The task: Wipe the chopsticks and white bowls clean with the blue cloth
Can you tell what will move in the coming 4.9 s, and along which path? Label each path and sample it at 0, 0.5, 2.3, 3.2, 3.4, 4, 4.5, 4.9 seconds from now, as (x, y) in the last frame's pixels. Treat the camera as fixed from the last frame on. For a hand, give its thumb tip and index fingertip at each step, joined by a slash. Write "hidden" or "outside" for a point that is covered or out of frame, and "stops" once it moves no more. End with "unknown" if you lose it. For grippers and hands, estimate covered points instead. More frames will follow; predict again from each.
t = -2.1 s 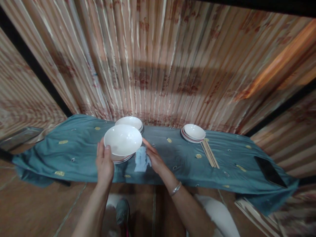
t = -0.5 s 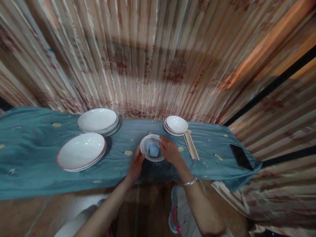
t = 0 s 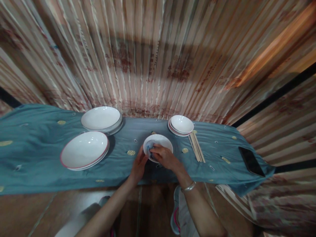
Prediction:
blue cloth: (151, 149) (151, 140) (147, 155) (158, 135) (161, 136) (163, 151) (153, 157) (151, 146)
right hand: (154, 153)/(148, 152) (153, 149)/(148, 142) (149, 155)/(144, 154) (160, 142)/(157, 135) (163, 144)/(160, 138) (163, 152)/(164, 155) (156, 155)/(156, 159) (152, 153)/(149, 150)

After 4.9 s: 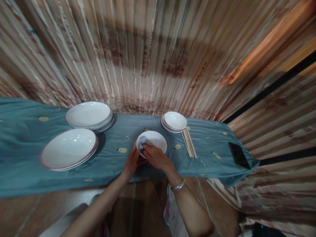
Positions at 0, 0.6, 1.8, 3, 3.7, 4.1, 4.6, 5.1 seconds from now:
blue cloth: (143, 144) (149, 140) (144, 145) (148, 154) (136, 139) (144, 131) (156, 137) (160, 149)
right hand: (144, 151)/(141, 147) (146, 146)/(148, 145) (144, 150)/(143, 153) (147, 148)/(150, 157) (138, 147)/(135, 142) (142, 142)/(142, 134) (156, 144)/(157, 139) (160, 150)/(161, 154)

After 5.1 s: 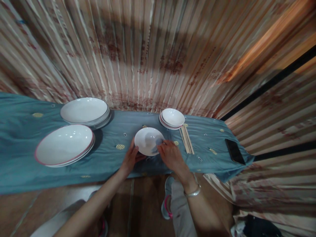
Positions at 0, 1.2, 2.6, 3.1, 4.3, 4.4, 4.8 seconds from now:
blue cloth: (157, 145) (139, 135) (141, 138) (146, 138) (158, 145) (160, 142) (169, 136)
right hand: (158, 146)/(159, 150) (137, 143)/(135, 140) (140, 144)/(139, 145) (144, 143)/(145, 144) (160, 148)/(159, 144) (164, 143)/(163, 141) (173, 135)/(171, 136)

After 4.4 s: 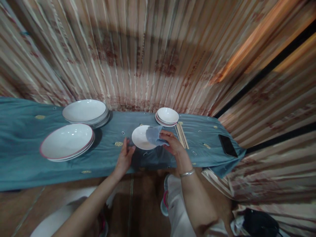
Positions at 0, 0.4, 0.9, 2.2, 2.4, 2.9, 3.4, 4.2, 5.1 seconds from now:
white bowl with red flower pattern: (144, 137) (147, 136) (146, 136) (143, 134) (142, 134) (142, 137) (142, 135) (137, 138) (131, 138)
blue cloth: (155, 136) (163, 131) (164, 134) (135, 135) (137, 133) (139, 135) (131, 135) (148, 132) (144, 135)
left hand: (135, 146)/(127, 136) (148, 153)/(152, 146) (149, 148)/(152, 148) (136, 139)/(135, 138) (136, 139)/(135, 138) (137, 138)/(136, 139) (134, 139)/(131, 140) (128, 135)/(131, 137) (121, 137)/(126, 133)
right hand: (158, 137)/(158, 135) (166, 130)/(165, 131) (167, 132)/(166, 133) (134, 147)/(132, 136) (135, 143)/(138, 130) (147, 137)/(142, 130) (136, 141)/(131, 130) (150, 130)/(148, 125) (143, 136)/(144, 133)

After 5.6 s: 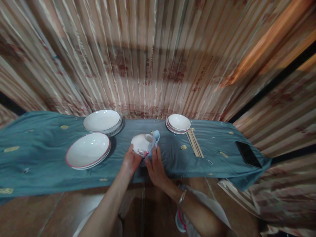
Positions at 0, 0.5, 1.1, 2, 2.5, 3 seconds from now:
blue cloth: (154, 141) (141, 144) (144, 147) (155, 149) (163, 144) (170, 142)
left hand: (134, 143)/(140, 138) (136, 142)/(141, 139) (145, 146)/(143, 139) (148, 149)/(145, 139) (143, 145)/(144, 138) (141, 143)/(144, 137)
right hand: (147, 160)/(153, 146) (143, 161)/(141, 148) (144, 157)/(150, 140) (163, 144)/(159, 142) (172, 147)/(167, 134) (177, 139)/(172, 135)

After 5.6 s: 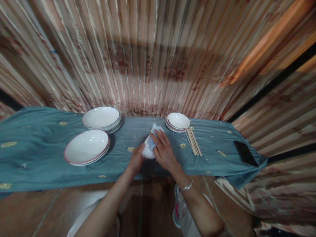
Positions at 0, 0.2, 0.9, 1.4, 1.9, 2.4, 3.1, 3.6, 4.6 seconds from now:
white bowl with red flower pattern: (151, 145) (151, 146) (151, 144) (152, 144) (151, 145) (149, 143) (151, 145) (150, 143) (142, 144)
blue cloth: (154, 135) (156, 135) (161, 141) (163, 140) (162, 139) (155, 137) (159, 136) (162, 138) (152, 144)
left hand: (146, 143)/(149, 143) (146, 143)/(149, 143) (143, 142)/(147, 144) (144, 142)/(147, 143) (143, 143)/(147, 144) (141, 141)/(146, 139) (145, 143)/(148, 145) (142, 141)/(145, 141) (132, 142)/(140, 137)
right hand: (155, 147)/(150, 134) (158, 144)/(155, 132) (161, 142)/(159, 131) (164, 141)/(160, 133) (162, 142)/(160, 132) (151, 153)/(149, 137) (159, 141)/(158, 130) (162, 139)/(158, 134) (149, 153)/(154, 140)

